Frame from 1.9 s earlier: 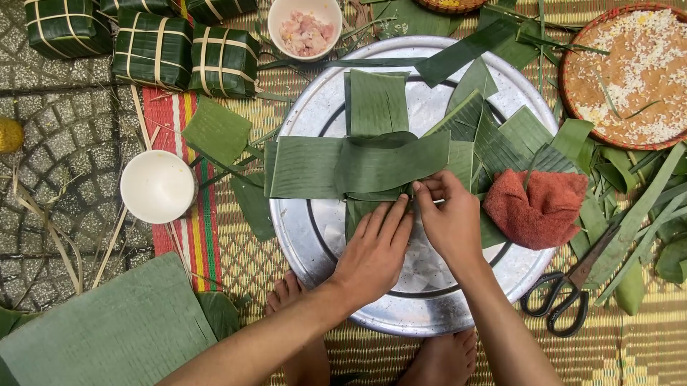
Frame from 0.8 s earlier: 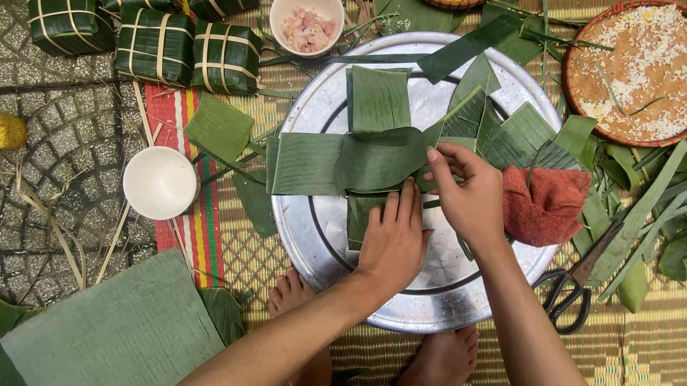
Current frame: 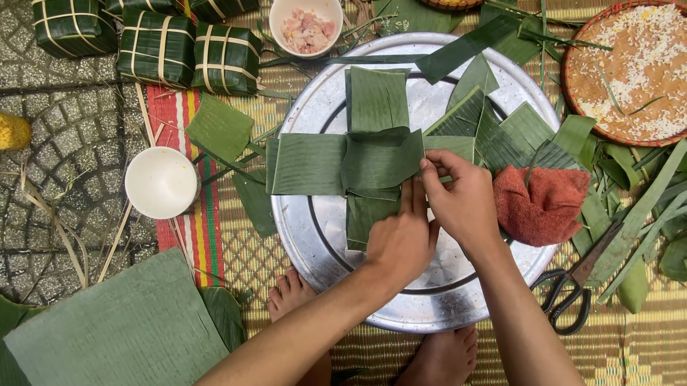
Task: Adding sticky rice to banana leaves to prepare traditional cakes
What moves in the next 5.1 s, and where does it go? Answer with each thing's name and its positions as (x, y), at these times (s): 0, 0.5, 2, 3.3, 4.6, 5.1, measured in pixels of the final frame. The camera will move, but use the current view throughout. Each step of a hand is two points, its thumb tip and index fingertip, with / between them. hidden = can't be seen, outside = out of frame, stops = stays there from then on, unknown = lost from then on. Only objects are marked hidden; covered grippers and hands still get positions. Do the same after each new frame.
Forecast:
banana leaf lining strip: (382, 161) (383, 153) (402, 170) (412, 167) (390, 168) (390, 168)
left hand: (434, 224)/(416, 181) (385, 192)/(398, 188) (405, 148)/(394, 155) (439, 137)/(401, 130) (335, 216)/(349, 197) (339, 204)/(350, 181)
right hand: (430, 166)/(422, 161) (424, 183)/(420, 183) (415, 196)/(417, 188) (385, 217)/(392, 204) (398, 220)/(399, 197) (433, 193)/(429, 187)

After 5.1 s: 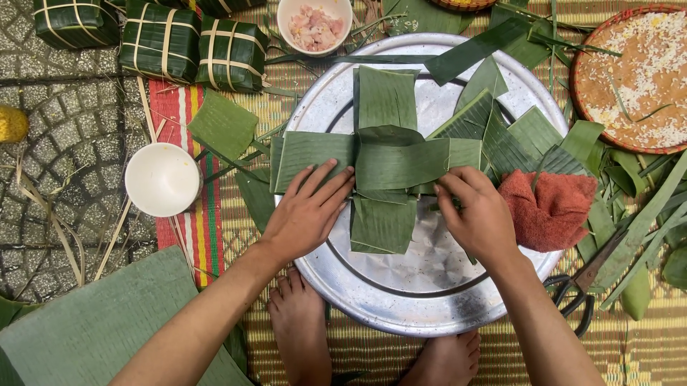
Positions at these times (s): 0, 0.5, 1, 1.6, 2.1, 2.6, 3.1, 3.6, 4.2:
banana leaf lining strip: (399, 164) (387, 164) (382, 165) (383, 166) (391, 164) (389, 161) (380, 160) (378, 155) (370, 155)
left hand: (345, 200)/(357, 177) (354, 196)/(359, 176) (353, 199)/(355, 184) (349, 201)/(353, 188) (376, 213)/(377, 206) (387, 192)/(394, 191) (382, 192)/(391, 193) (390, 191)/(395, 192) (399, 197)/(389, 190)
right hand: (438, 190)/(435, 184) (427, 186)/(415, 171) (418, 192)/(409, 178) (415, 197)/(411, 188) (440, 184)/(431, 154) (407, 175)/(419, 158) (413, 167)/(418, 178) (420, 169)/(414, 172) (421, 166)/(416, 159)

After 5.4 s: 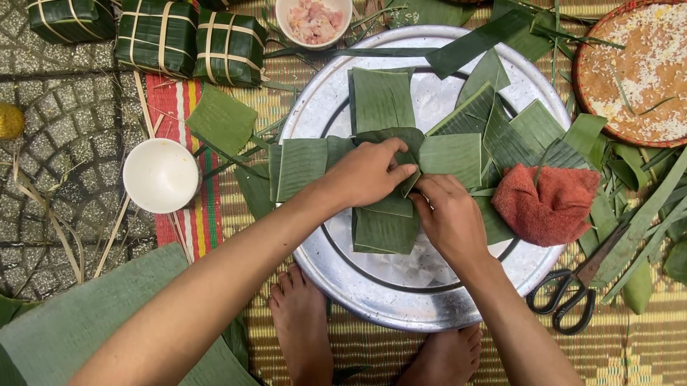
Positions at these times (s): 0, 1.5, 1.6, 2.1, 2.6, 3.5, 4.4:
banana leaf lining strip: (370, 163) (367, 168) (367, 168) (382, 168) (387, 173) (401, 167) (388, 157)
left hand: (408, 167)/(401, 152) (336, 225)/(339, 200) (340, 222)/(344, 202) (366, 180)/(374, 173) (349, 188)/(350, 148) (383, 180)/(399, 175) (375, 184)/(389, 188)
right hand: (414, 195)/(411, 188) (418, 203)/(420, 197) (418, 202)/(417, 195) (418, 182)/(424, 180) (438, 178)/(443, 171) (439, 199)/(435, 184) (426, 192)/(414, 172)

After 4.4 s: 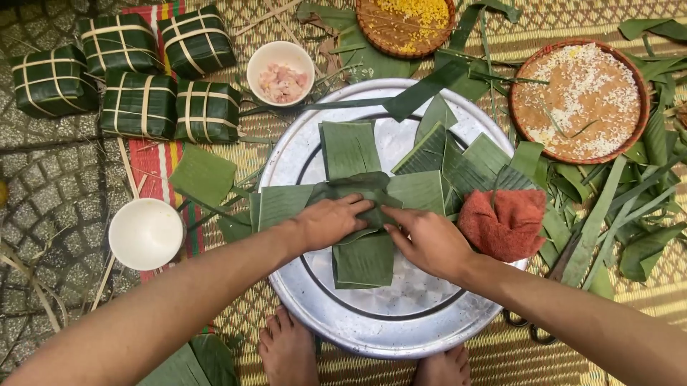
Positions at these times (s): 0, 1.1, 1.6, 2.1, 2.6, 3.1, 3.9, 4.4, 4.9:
banana leaf lining strip: (360, 196) (352, 213) (367, 211) (370, 220) (346, 217) stops
round woven rice tray: (579, 102) (579, 102) (579, 102) (579, 102) (579, 102) (553, 97) (517, 114) (568, 343) hidden
left hand: (350, 222)/(364, 224) (291, 191)/(300, 179) (299, 234)/(308, 219) (279, 233)/(284, 219) (259, 220)/(256, 198) (280, 203)/(280, 187) (241, 240)/(235, 216) outside unknown
right hand: (394, 227)/(383, 209) (361, 248)/(356, 243) (339, 242)/(358, 247) (367, 233)/(361, 217) (476, 174)/(468, 167) (541, 138)/(531, 138) (531, 184)/(519, 164) (660, 319)/(586, 265) outside

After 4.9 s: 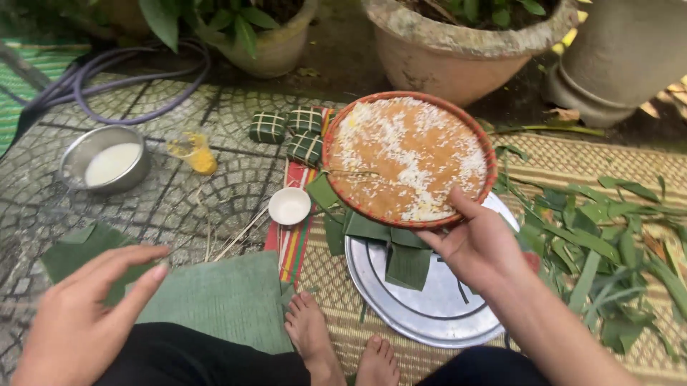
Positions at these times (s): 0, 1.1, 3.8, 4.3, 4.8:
round woven rice tray: (409, 160) (390, 127) hidden hidden (286, 209)
small white bowl with floral outside: (289, 206) (289, 206) (168, 154) (146, 141) (146, 147)
left hand: (157, 278)/(157, 258) (283, 211)/(285, 208) (147, 157)/(142, 153) (134, 149)/(127, 141) (133, 157)/(130, 145)
right hand: (458, 193)/(441, 187) (431, 173)/(420, 166) unknown

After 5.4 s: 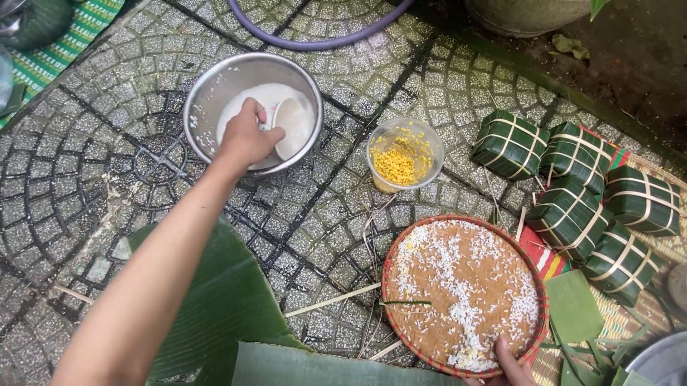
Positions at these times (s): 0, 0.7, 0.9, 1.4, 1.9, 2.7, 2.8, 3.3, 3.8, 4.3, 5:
round woven rice tray: (464, 295) (446, 237) stops
small white bowl with floral outside: (286, 127) (281, 113) (270, 109) (245, 101) (256, 85) (288, 83) (291, 82) (293, 82) (292, 81) (289, 76) (212, 89)
left hand: (274, 135)/(261, 122) (260, 130)/(252, 120) (250, 128)/(243, 119) (234, 126)/(222, 119) (263, 115)/(242, 104) (300, 109)/(280, 78) (303, 108)/(284, 79) (308, 110)/(295, 73) (301, 105)/(294, 72) (299, 95)/(280, 60) (188, 101)/(189, 114)
right hand: (503, 342)/(496, 320) (479, 330)/(512, 315) (372, 237)/(369, 203) (273, 76)/(277, 71) (299, 76)/(281, 85) (322, 82)/(298, 78) (326, 91)/(303, 87) (348, 127)/(330, 123) (337, 121)/(321, 117) (303, 80)/(290, 79) (280, 67)/(276, 85)

